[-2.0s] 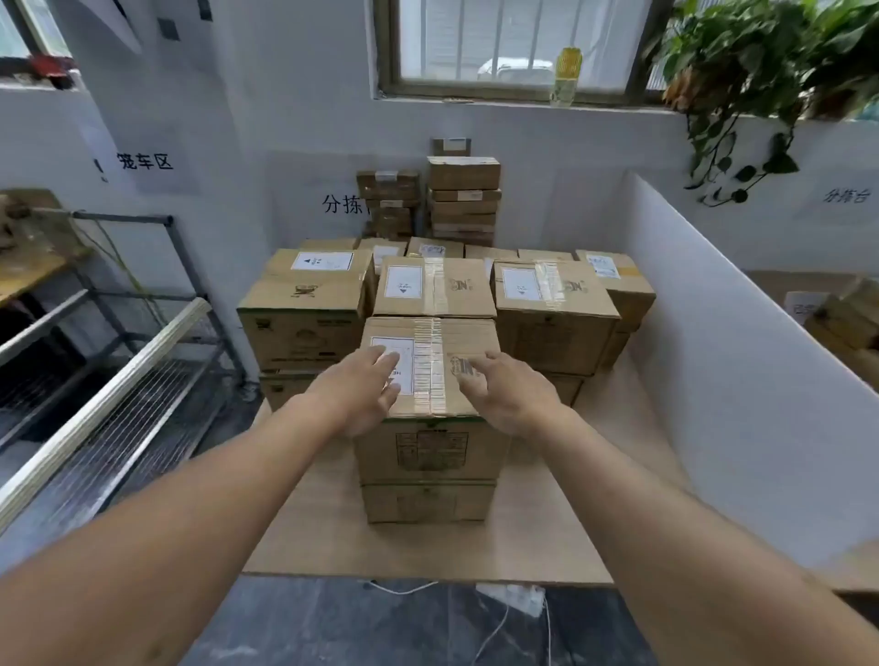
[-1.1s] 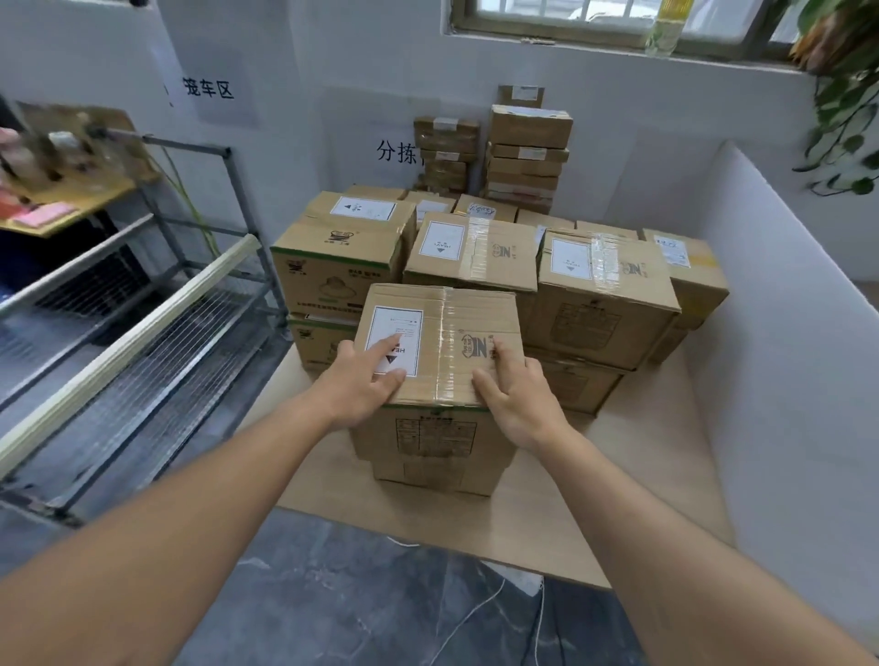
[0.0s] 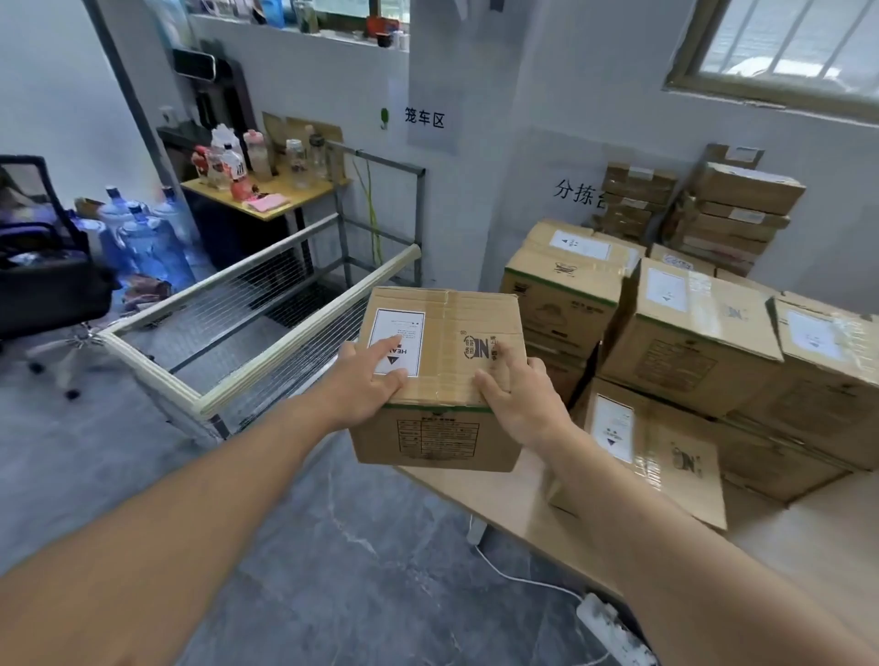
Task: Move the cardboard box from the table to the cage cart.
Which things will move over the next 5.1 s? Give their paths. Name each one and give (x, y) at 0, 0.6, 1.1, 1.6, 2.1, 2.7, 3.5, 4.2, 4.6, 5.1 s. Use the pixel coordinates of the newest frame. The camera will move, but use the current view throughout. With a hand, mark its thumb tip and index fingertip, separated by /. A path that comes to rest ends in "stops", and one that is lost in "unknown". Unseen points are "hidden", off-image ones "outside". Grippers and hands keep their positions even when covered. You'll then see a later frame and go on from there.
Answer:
cardboard box with HEAVY label: (439, 371) (354, 295) (305, 257) (278, 224) (319, 202) (333, 205) (342, 255) (341, 274) stops
left hand: (403, 368)/(396, 335) (328, 302)/(319, 281) (285, 266)/(278, 252) (265, 229)/(265, 219) (307, 211)/(300, 204) (323, 215)/(313, 212) (338, 265)/(324, 264) (347, 291)/(327, 286) (348, 295)/(333, 288) (347, 293)/(335, 286)
right hand: (481, 365)/(501, 334) (386, 292)/(398, 272) (333, 257)/(346, 244) (307, 229)/(325, 222) (340, 209)/(353, 204) (347, 210)/(357, 207) (354, 260)/(358, 252) (351, 278)/(354, 270) (356, 283)/(352, 277) (353, 288)/(349, 282)

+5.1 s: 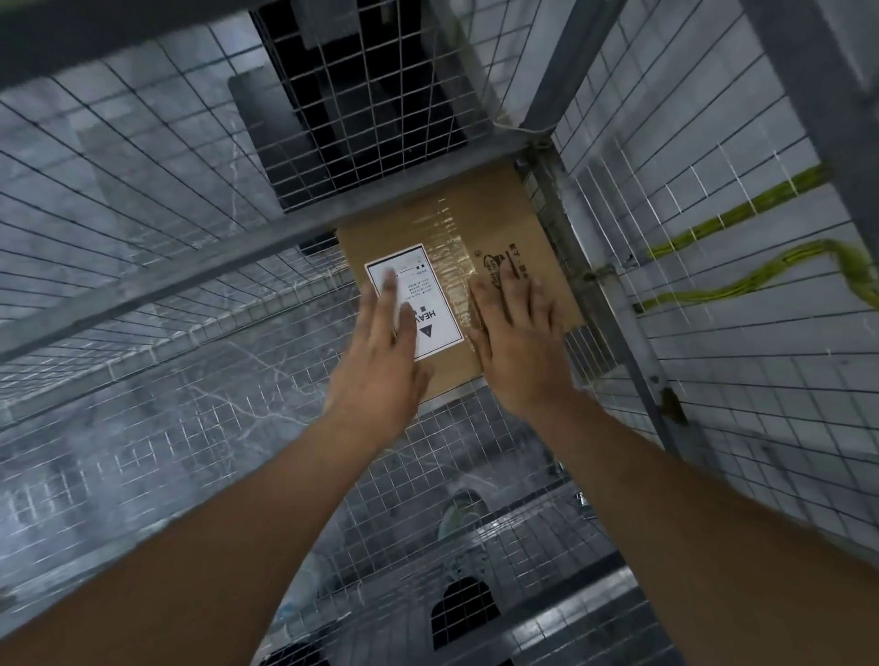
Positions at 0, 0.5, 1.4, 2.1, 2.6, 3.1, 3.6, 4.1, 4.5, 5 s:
cardboard box with HEAVY label: (457, 279) (433, 349) stops
left hand: (431, 361)/(406, 293) (423, 328)/(426, 267) unknown
right hand: (474, 324)/(482, 275) (477, 299)/(482, 261) unknown

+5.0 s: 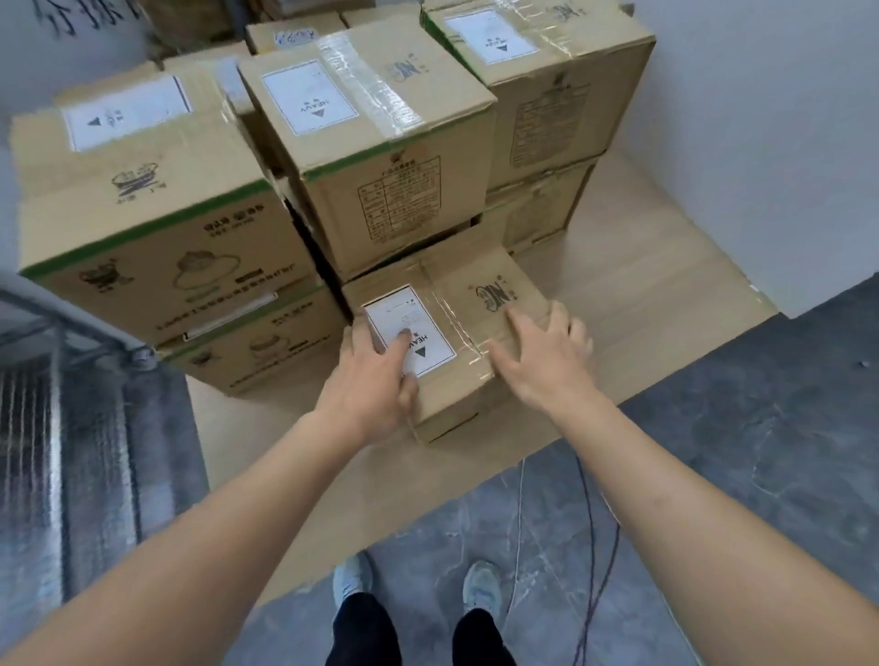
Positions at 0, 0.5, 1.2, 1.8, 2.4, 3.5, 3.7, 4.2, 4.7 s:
cardboard box with HEAVY label: (446, 330) (438, 377) (234, 522) outside outside outside outside outside outside
left hand: (410, 371)/(405, 331) (415, 420)/(389, 364) (176, 620)/(138, 527) outside outside outside outside outside outside
right hand: (493, 340)/(511, 307) (477, 400)/(501, 345) (265, 567)/(307, 459) outside outside outside outside outside outside

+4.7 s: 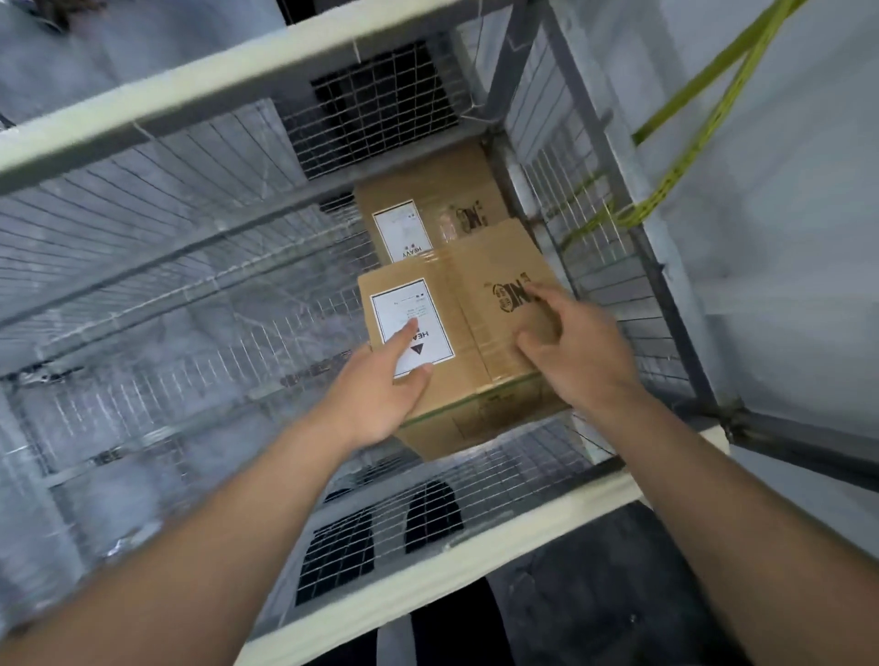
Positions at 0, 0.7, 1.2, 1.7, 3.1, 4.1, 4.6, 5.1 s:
cardboard box with HEAVY label: (464, 330) (477, 345) (492, 356) stops
left hand: (430, 361)/(415, 314) (457, 402)/(438, 339) (471, 402)/(450, 350) (454, 388)/(460, 350) unknown
right hand: (517, 329)/(530, 279) (527, 380)/(516, 292) (547, 380)/(511, 319) (514, 374)/(511, 328) unknown

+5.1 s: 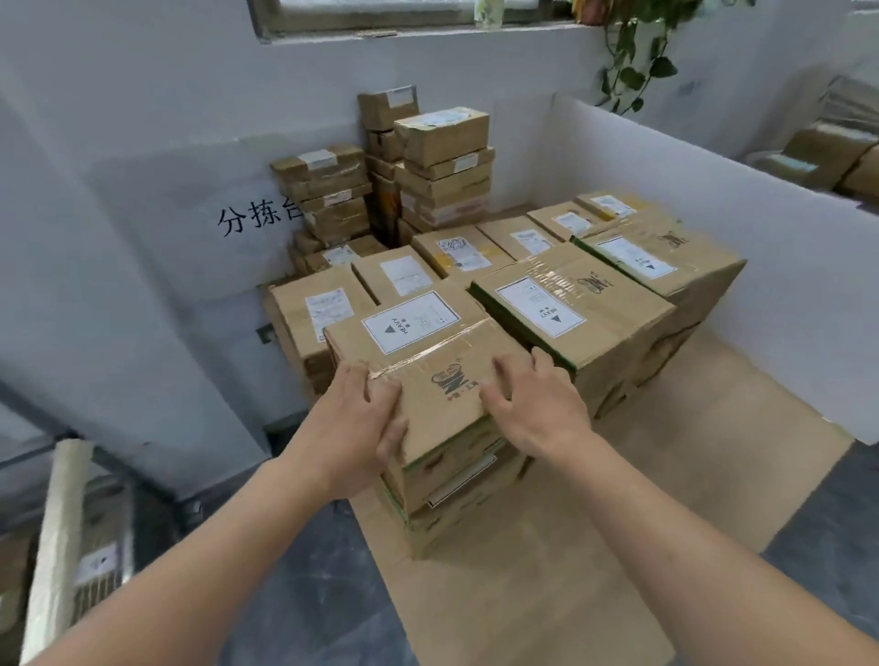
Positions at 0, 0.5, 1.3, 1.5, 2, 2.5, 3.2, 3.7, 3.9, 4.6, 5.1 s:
cardboard box with HEAVY label: (429, 384) (415, 408) outside outside outside outside outside outside outside outside outside
left hand: (407, 415)/(394, 374) (381, 440)/(365, 391) outside outside outside outside outside outside outside outside outside
right hand: (485, 378)/(499, 358) (454, 407)/(474, 360) outside/(39, 424) outside outside outside outside outside outside outside outside

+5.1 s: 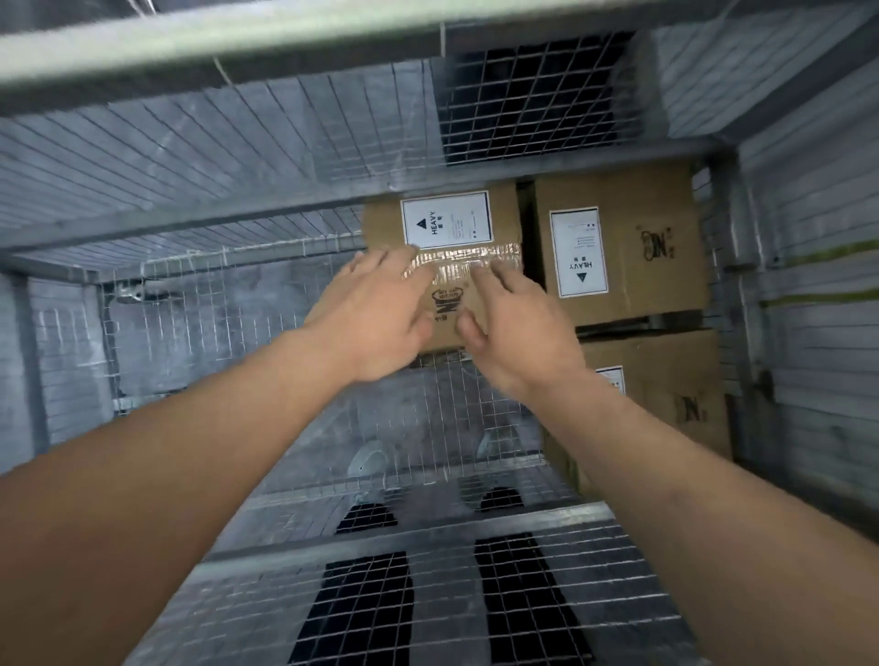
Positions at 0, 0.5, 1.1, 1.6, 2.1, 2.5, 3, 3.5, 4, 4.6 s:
left hand: (433, 309)/(434, 253) (388, 359)/(429, 138) unknown

